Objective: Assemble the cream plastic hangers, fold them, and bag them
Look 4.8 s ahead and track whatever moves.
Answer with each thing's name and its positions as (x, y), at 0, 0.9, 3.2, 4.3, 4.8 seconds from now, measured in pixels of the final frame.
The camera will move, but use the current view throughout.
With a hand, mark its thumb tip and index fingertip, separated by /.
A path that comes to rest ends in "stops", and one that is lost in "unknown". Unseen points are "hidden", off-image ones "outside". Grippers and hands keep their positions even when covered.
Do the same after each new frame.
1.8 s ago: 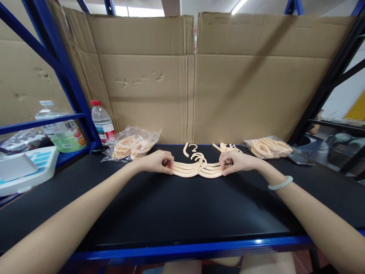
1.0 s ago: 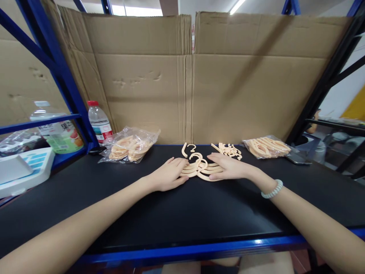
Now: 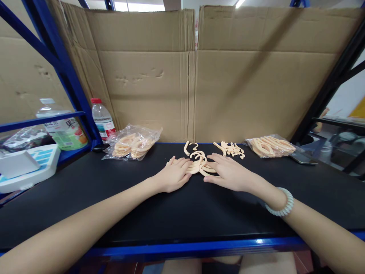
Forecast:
cream plastic hanger arm: (185, 148) (185, 148) (180, 138) (184, 169) (186, 171)
cream plastic hanger hook: (194, 144) (194, 144) (194, 136) (211, 151) (209, 153)
left hand: (190, 173)/(196, 164) (191, 173)/(195, 164) (183, 139)/(180, 140) (193, 172)/(187, 172) (194, 174)/(188, 174)
right hand: (204, 179)/(205, 167) (210, 172)/(205, 165) (194, 136)/(196, 137) (205, 166)/(204, 169) (205, 166)/(204, 171)

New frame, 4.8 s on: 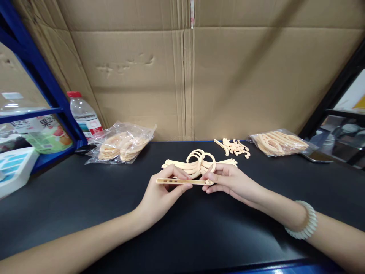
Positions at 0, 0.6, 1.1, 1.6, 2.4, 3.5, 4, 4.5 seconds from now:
cream plastic hanger arm: (181, 182) (181, 183) (183, 183) (182, 182) (181, 178) (180, 168) (177, 166) (176, 166)
cream plastic hanger hook: (211, 158) (211, 158) (213, 160) (214, 161) (213, 159) (198, 158) stops
cream plastic hanger arm: (221, 145) (221, 145) (221, 145) (221, 145) (221, 145) (221, 145) (221, 144) (206, 152)
left hand: (192, 184)/(185, 184) (192, 185)/(186, 186) (194, 187)/(188, 188) (195, 184)/(189, 185) (195, 180)/(192, 181) (201, 184)/(194, 180) (199, 182)/(192, 178) (199, 183)/(193, 176)
right hand: (205, 174)/(205, 178) (203, 176)/(209, 179) (203, 179)/(211, 181) (208, 178)/(213, 181) (206, 176)/(211, 178) (224, 147)/(220, 147) (226, 149)/(222, 152) (223, 151)/(217, 154)

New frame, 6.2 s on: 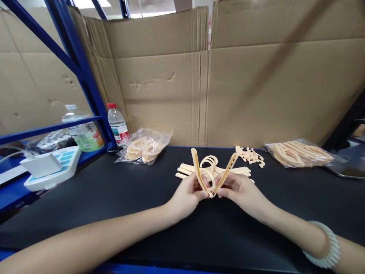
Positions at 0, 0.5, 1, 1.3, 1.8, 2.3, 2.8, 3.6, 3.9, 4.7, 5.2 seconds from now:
bunch of cream plastic hangers: (213, 170) (213, 170) (213, 170) (213, 170) (213, 170) (213, 170) (213, 170) (216, 171) (214, 169) (208, 153) (207, 154)
cream plastic hanger arm: (199, 176) (198, 177) (197, 177) (196, 174) (198, 170) (184, 162) (186, 169) (193, 183) (192, 178) (194, 165) (195, 159)
cream plastic hanger hook: (209, 175) (211, 179) (211, 176) (209, 171) (211, 165) (193, 158) (210, 161) (213, 166) (212, 164) (207, 151) (207, 149)
cream plastic hanger arm: (225, 176) (221, 179) (218, 177) (219, 174) (230, 170) (219, 185) (229, 188) (234, 190) (232, 183) (223, 162) (223, 162)
left hand: (211, 196)/(205, 186) (207, 199)/(205, 189) (204, 200)/(204, 188) (207, 198)/(205, 188) (215, 192)/(210, 181) (192, 163)/(194, 171) (189, 162)/(181, 154) (214, 206)/(215, 180) (215, 200)/(210, 174) unknown
right hand: (215, 192)/(214, 186) (215, 197)/(209, 189) (211, 196)/(208, 188) (210, 195)/(212, 189) (213, 190)/(218, 184) (232, 188)/(235, 183) (236, 194)/(242, 189) (228, 190)/(224, 167) (223, 183)/(219, 165) (214, 162)/(215, 151) (214, 166)/(214, 152)

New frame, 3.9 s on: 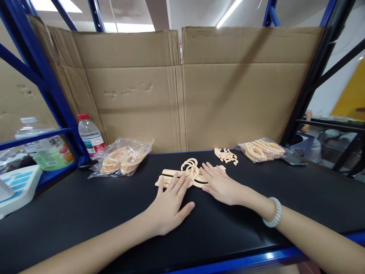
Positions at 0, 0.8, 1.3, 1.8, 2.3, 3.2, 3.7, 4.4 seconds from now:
bunch of cream plastic hangers: (194, 174) (190, 159) stops
cream plastic hanger arm: (173, 185) (175, 172) (177, 166) (177, 169) (174, 170) (175, 168) (176, 171) (176, 171)
cream plastic hanger hook: (192, 169) (188, 157) stops
cream plastic hanger arm: (210, 185) (204, 166) (203, 165) (202, 168) (201, 167) (201, 168) (202, 169) (204, 170)
right hand: (202, 186)/(199, 169) (195, 167)/(196, 156) (194, 170)/(195, 157) (196, 171)/(195, 160) (198, 169)/(196, 159) (201, 168)/(202, 168) (210, 168)/(210, 172) (229, 157)/(223, 154)

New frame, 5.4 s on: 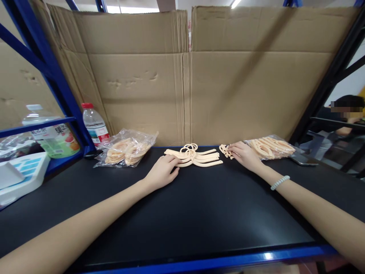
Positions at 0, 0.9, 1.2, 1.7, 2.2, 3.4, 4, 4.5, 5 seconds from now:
cream plastic hanger hook: (191, 151) (191, 151) (191, 151) (192, 139) (189, 139) (187, 144) (187, 146) (186, 144) (186, 141)
small hooked cream hanger extension: hidden (233, 149) (231, 150) (218, 150) (223, 156) (223, 161) stops
right hand: (231, 152)/(226, 153) (231, 149)/(228, 148) (229, 149)/(227, 149) (224, 151)/(223, 153) (221, 157)/(225, 158) (221, 160)/(223, 162) (220, 161)/(224, 163) stops

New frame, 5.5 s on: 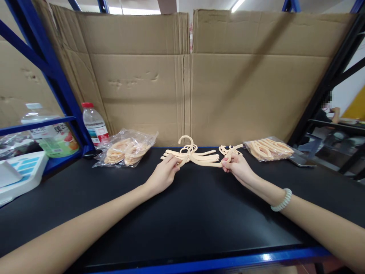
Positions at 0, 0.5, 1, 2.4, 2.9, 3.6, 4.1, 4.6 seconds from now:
cream plastic hanger arm: (176, 162) (169, 160) (174, 182) (175, 178) stops
cream plastic hanger hook: (187, 138) (184, 132) (191, 165) stops
cream plastic hanger arm: (205, 164) (202, 157) (209, 182) stops
small hooked cream hanger extension: (224, 163) (227, 158) (233, 181) (234, 184) stops
left hand: (178, 166)/(183, 166) (175, 159)/(177, 157) (183, 180)/(178, 184) unknown
right hand: (219, 163)/(226, 163) (233, 148)/(230, 150) (231, 178)/(235, 178) (236, 179)/(238, 179) (235, 180)/(238, 180) (231, 176)/(234, 177) (220, 169)/(215, 165) (223, 163)/(214, 162)

